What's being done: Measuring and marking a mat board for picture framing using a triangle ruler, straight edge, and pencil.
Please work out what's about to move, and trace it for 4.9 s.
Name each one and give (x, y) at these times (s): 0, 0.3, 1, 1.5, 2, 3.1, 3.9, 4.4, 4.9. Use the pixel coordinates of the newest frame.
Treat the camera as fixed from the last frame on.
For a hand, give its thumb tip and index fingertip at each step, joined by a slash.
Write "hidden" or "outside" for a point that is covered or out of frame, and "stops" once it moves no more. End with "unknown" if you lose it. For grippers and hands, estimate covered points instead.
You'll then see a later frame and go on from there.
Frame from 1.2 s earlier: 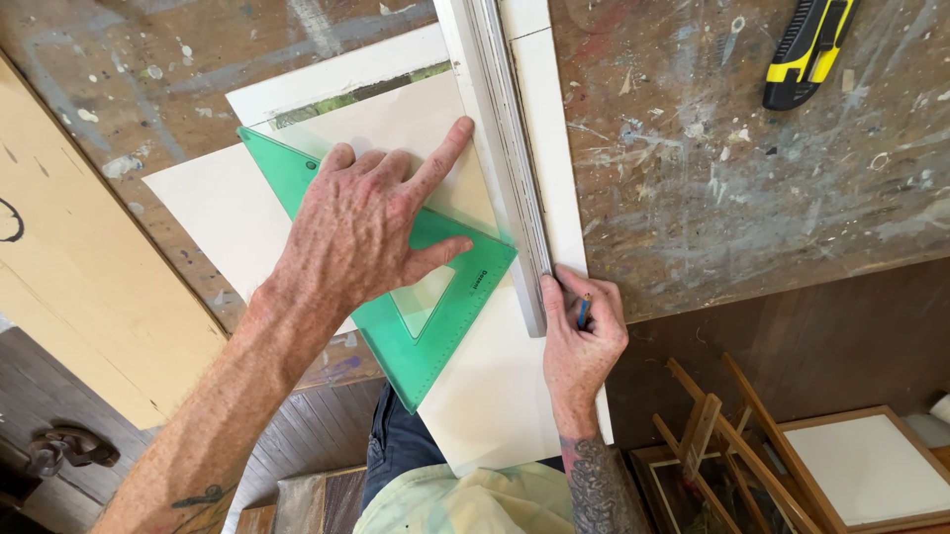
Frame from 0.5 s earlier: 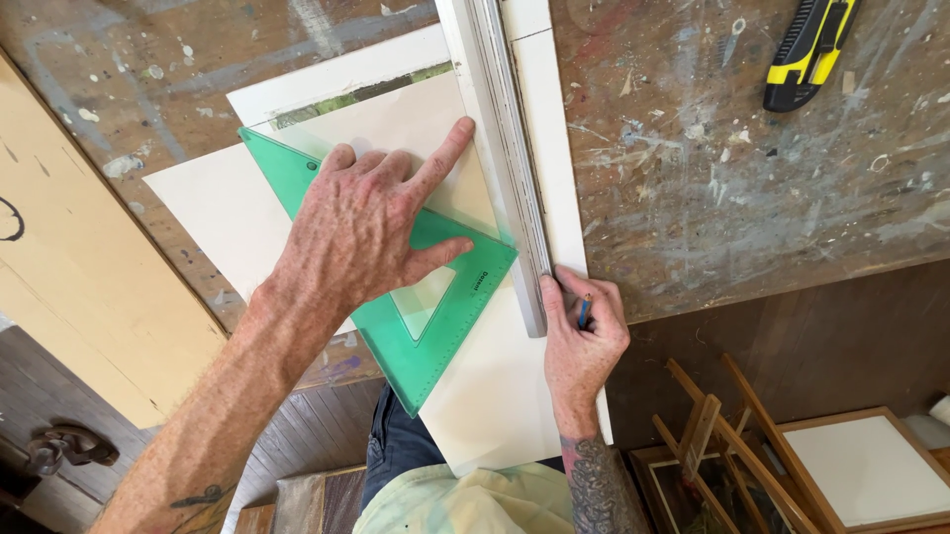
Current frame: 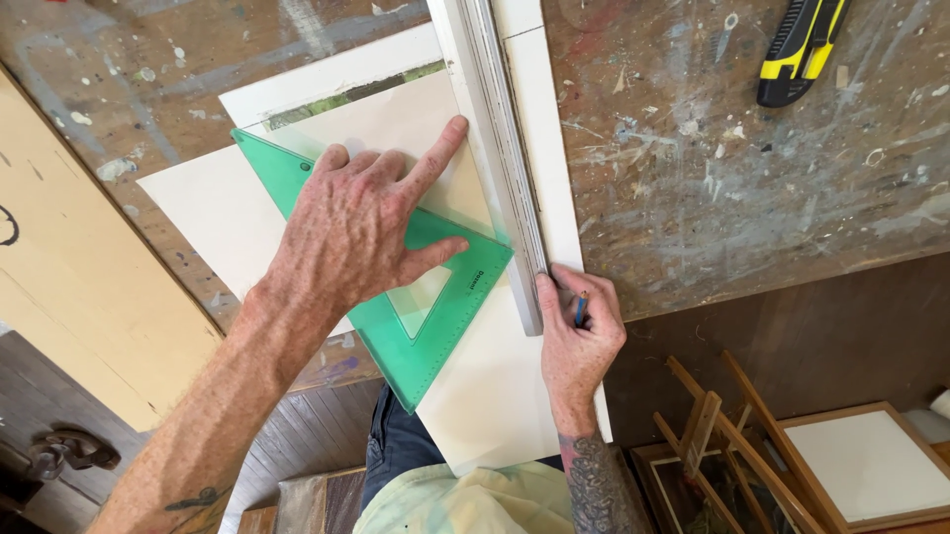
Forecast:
green triangle ruler: (398, 267) (381, 279) (334, 182) (349, 180) (356, 175) (360, 171) stops
aluminum straight edge: (496, 139) (486, 140) (481, 93) (476, 88) stops
blue pencil: (580, 311) (585, 321) (518, 279) (498, 217) (494, 218) (499, 215) stops
left hand: (467, 249)/(459, 122) (454, 248)/(422, 126) (367, 173)/(301, 129) (425, 243)/(357, 144) (427, 243)/(362, 144) (430, 242)/(369, 142) stops
right hand: (543, 280)/(553, 271) (546, 287)/(556, 278) (476, 251)/(479, 229) (446, 200)/(456, 147) (446, 198)/(455, 145) (452, 195)/(456, 144) (457, 192)/(455, 134) stops

